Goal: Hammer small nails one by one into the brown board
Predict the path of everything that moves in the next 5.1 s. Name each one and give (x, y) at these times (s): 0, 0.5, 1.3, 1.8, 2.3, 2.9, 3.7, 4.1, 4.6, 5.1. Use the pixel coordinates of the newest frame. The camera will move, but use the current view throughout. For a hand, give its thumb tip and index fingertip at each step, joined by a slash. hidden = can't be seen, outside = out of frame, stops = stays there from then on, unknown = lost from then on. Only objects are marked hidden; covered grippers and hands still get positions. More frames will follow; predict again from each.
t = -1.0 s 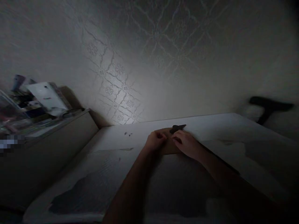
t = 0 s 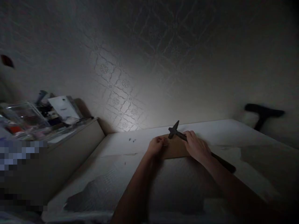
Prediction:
left hand: (164, 141)/(166, 141) (161, 142)/(165, 141) (163, 144)/(164, 142) (162, 144)/(165, 142) (162, 144)/(164, 142) (163, 144)/(165, 142) (165, 149)/(166, 142) (165, 149)/(166, 142) unknown
right hand: (184, 141)/(183, 137) (181, 142)/(177, 137) stops

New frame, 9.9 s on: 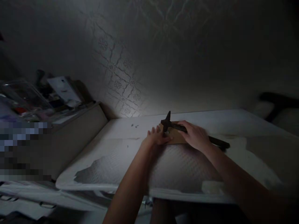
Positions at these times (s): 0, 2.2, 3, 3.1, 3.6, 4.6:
dark long-handled hammer: (192, 131) (204, 147) (204, 137) stops
left hand: (173, 139)/(163, 127) (132, 139)/(134, 138) (134, 130)/(135, 128) (136, 128)/(136, 126) (139, 121)/(139, 122) (168, 126)/(169, 126)
right hand: (181, 131)/(178, 125) (171, 135)/(166, 127) (169, 136)/(166, 132) (169, 136)/(166, 132) (169, 136)/(165, 133) (180, 127)/(176, 124)

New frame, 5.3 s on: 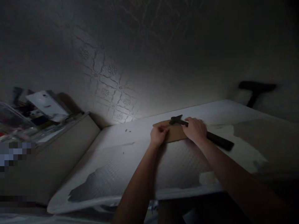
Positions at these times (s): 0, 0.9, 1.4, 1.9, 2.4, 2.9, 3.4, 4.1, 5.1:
dark long-handled hammer: (199, 131) (198, 131) (200, 127) (192, 125) stops
left hand: (168, 130)/(167, 127) (165, 131)/(163, 127) (164, 131)/(163, 126) (164, 134)/(158, 129) (168, 143)/(155, 129) stops
right hand: (185, 125)/(186, 121) (185, 126)/(187, 125) (187, 123)/(186, 119) (182, 125)/(177, 120) stops

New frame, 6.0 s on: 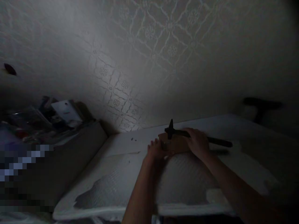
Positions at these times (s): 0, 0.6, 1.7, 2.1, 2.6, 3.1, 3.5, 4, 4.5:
dark long-handled hammer: (197, 136) (196, 137) (196, 138) (198, 138) (206, 144) stops
right hand: (187, 137)/(182, 132) (186, 138)/(181, 133) (186, 138)/(180, 133) (188, 137)/(183, 133) (193, 139)/(193, 138) (181, 142)/(177, 139) (180, 143)/(179, 143) stops

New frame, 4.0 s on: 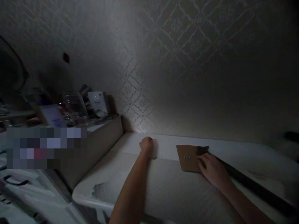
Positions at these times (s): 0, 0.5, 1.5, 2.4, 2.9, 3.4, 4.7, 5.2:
dark long-handled hammer: (237, 174) (237, 174) (237, 174) (237, 174) (237, 174) (237, 174) (238, 174) (232, 164)
small metal nail: hidden hidden hidden hidden (169, 142) (187, 152) stops
left hand: (151, 142)/(152, 141) (149, 143)/(148, 143) (154, 143)/(153, 142) (156, 142)/(156, 142) (168, 142)/(168, 142) (188, 152)/(188, 153) (190, 156)/(189, 154) (185, 153)/(188, 150)
right hand: (200, 161)/(198, 161) (200, 161)/(198, 161) (199, 161)/(197, 160) (199, 160)/(197, 160) (199, 160)/(196, 160) (199, 160)/(196, 159) (214, 160)/(215, 160) (213, 157)/(209, 151)

